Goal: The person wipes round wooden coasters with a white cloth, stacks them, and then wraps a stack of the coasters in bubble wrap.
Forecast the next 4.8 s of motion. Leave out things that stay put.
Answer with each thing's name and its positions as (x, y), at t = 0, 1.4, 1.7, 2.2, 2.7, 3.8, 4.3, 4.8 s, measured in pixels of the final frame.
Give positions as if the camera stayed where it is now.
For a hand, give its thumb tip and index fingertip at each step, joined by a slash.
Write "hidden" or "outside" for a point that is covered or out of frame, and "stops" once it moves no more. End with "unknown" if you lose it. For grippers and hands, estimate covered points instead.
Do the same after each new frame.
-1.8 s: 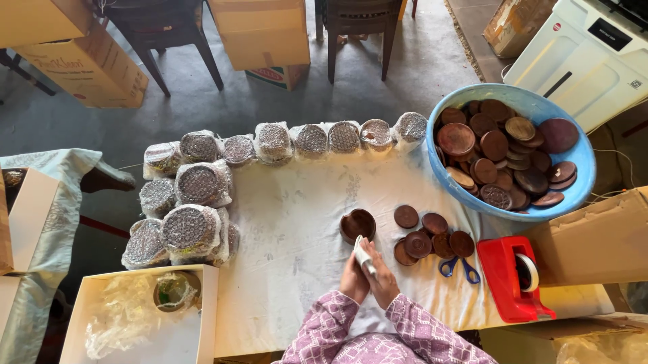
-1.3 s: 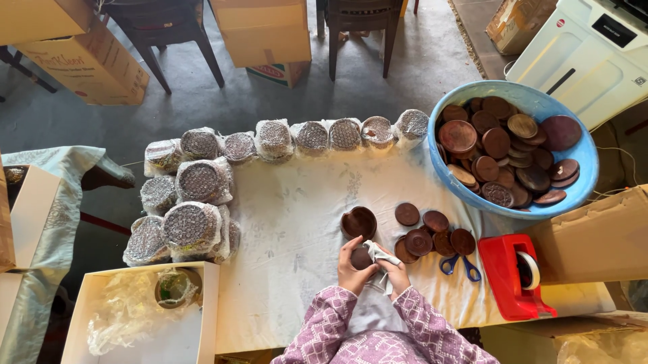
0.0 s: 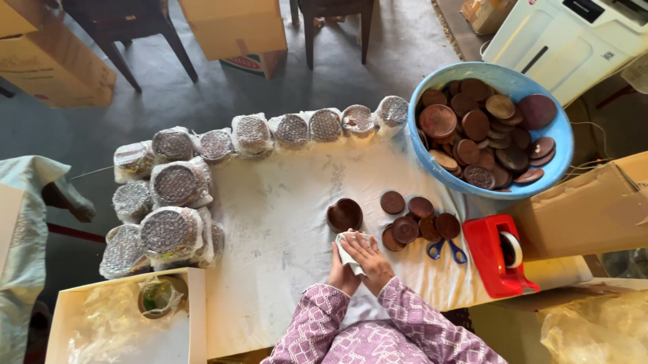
white cloth: (349, 253) (349, 263) (351, 255) (347, 256) (364, 234) (357, 247) (354, 248) (368, 238)
left hand: (333, 243)/(356, 233) (325, 242)/(350, 233) (330, 244)/(358, 239) (324, 246)/(352, 236) (342, 245)/(356, 229) (332, 243)/(358, 236) (325, 244)/(349, 230) (388, 273)/(368, 234)
right hand: (355, 264)/(343, 240) (362, 281)/(341, 255) (356, 260)/(344, 241) (354, 265)/(343, 245) (369, 241)/(364, 226) (354, 261)/(355, 232) (356, 258)/(354, 235) (377, 239)/(365, 235)

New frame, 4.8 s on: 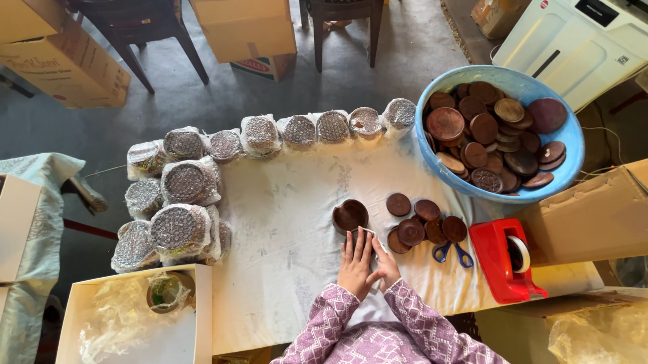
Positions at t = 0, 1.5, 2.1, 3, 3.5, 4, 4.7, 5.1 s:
white cloth: (369, 238) (350, 248) (357, 244) (352, 247) (368, 231) (377, 264) (384, 259) (384, 262)
round dark wooden coaster: hidden hidden (370, 247) (348, 252) hidden hidden (356, 235) (352, 214)
left hand: (387, 273)/(368, 233) (319, 242)/(351, 234) (372, 259)/(365, 233) (333, 241)/(352, 233) (360, 253)/(363, 230) (377, 271)/(371, 247) (368, 251)/(342, 223) (357, 227)/(336, 211)
right hand: (377, 239)/(366, 235) (346, 258)/(341, 236) (380, 238)/(363, 233) (356, 259)/(351, 241) (376, 238)/(370, 223) (374, 253)/(369, 254) (386, 251)/(384, 250) (390, 252)/(387, 249)

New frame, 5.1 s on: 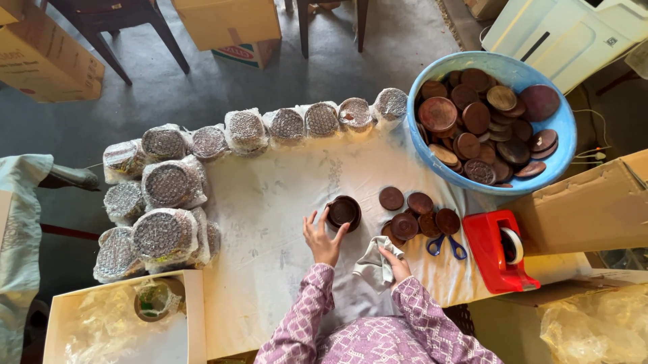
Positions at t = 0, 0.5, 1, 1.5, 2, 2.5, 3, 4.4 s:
white cloth: (376, 259) (422, 239) (421, 230) (365, 239) (354, 244) (349, 246) (350, 246) (350, 256)
carved round wooden coaster: (429, 223) (429, 223) (425, 225) (332, 250) (342, 248) hidden hidden (342, 240)
left hand: (348, 226)/(326, 209) (313, 248)/(306, 239) (337, 251)/(340, 241) (314, 236)/(344, 229) (335, 231)/(362, 225) (333, 235)/(357, 228) (338, 238)/(358, 229) (326, 228)/(346, 214)
right hand: (382, 248)/(378, 245) (418, 240)/(427, 217) (415, 233)/(418, 217) (358, 249)/(358, 228) (347, 255)/(341, 235) (345, 258)/(340, 236) (343, 258)/(342, 232) (348, 267)/(342, 244)

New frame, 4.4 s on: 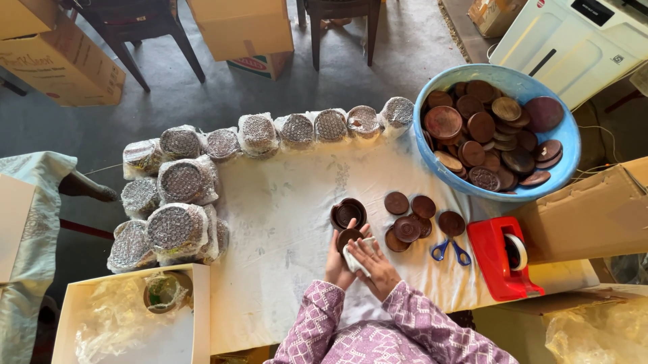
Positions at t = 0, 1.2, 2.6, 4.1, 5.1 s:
white cloth: (357, 257) (360, 245) (362, 237) (361, 231) (371, 233)
carved round wooden coaster: (349, 242) (357, 251) (358, 249) (361, 253) (367, 233)
left hand: (334, 230)/(354, 217) (350, 237)/(370, 231) (348, 240)/(361, 236) (340, 241)/(369, 234) (381, 261)/(372, 232)
right hand: (355, 268)/(349, 245) (361, 250)/(359, 228) (367, 240)/(365, 222) (359, 235)/(361, 215) (384, 226)/(370, 222)

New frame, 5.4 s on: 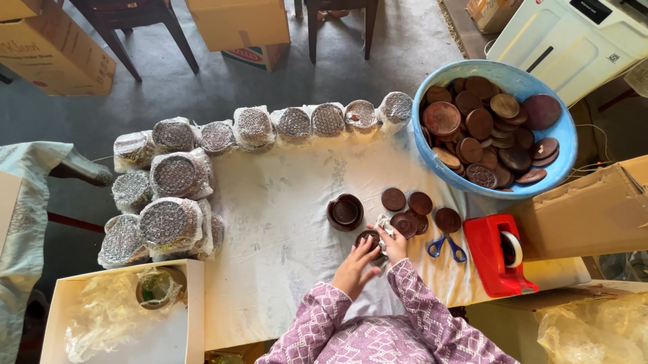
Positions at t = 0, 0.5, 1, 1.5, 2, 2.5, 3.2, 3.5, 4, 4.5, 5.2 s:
white cloth: (384, 231) (344, 253) (348, 253) (346, 253) (344, 252) (342, 248) (367, 240) (377, 240) (350, 247) (369, 226) (347, 244)
left hand: (381, 272)/(377, 247) (327, 237)/(348, 225) (331, 234)/(351, 223) (331, 232)/(350, 218) (332, 237)/(352, 224) (334, 242)/(356, 231) (378, 256)/(351, 221) (346, 228)/(343, 212) (325, 231)/(357, 224) (356, 245)/(368, 228) (333, 234)/(361, 225)
right hand: (381, 225)/(377, 220) (340, 260)/(340, 235) (345, 262)/(340, 241) (342, 262)/(339, 237) (339, 263)/(338, 236) (334, 256)/(337, 228) (365, 234)/(355, 233) (374, 231)/(367, 232) (348, 255)/(342, 232) (362, 229)/(361, 216) (345, 252)/(344, 230)

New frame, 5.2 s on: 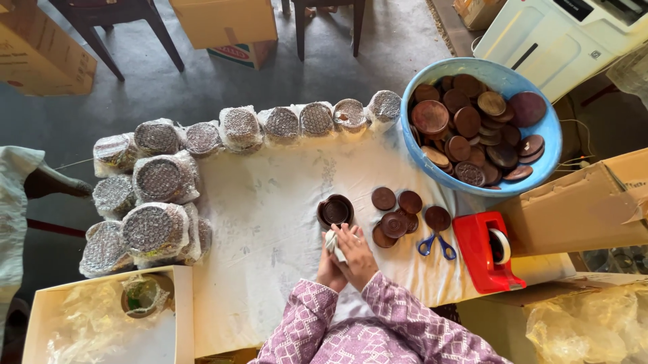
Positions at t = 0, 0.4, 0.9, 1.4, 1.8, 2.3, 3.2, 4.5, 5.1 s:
white cloth: (335, 245) (344, 239) (343, 237) (362, 252) (368, 252) (383, 264) (414, 213) (336, 265) (341, 261)
carved round wooden coaster: hidden hidden hidden (349, 259) (347, 258) (335, 213) stops
round brown wooden coaster: (410, 221) (410, 221) (410, 221) (410, 221) (410, 221) (410, 221) (410, 221) hidden (333, 249)
left hand: (321, 235)/(350, 225) (338, 243)/(357, 232) (327, 240)/(337, 225) (363, 267)/(341, 235) (356, 275)/(335, 244) (347, 227)/(322, 200) (304, 272)/(294, 258) (325, 247)/(343, 235) (322, 240)/(341, 227)
right hand: (333, 253)/(332, 231) (344, 247)/(345, 220) (350, 241)/(339, 231) (359, 251)/(357, 251) (362, 250)/(359, 246) (385, 250)/(379, 244) (405, 220)/(423, 211) (339, 267)/(332, 244) (336, 270)/(334, 246)

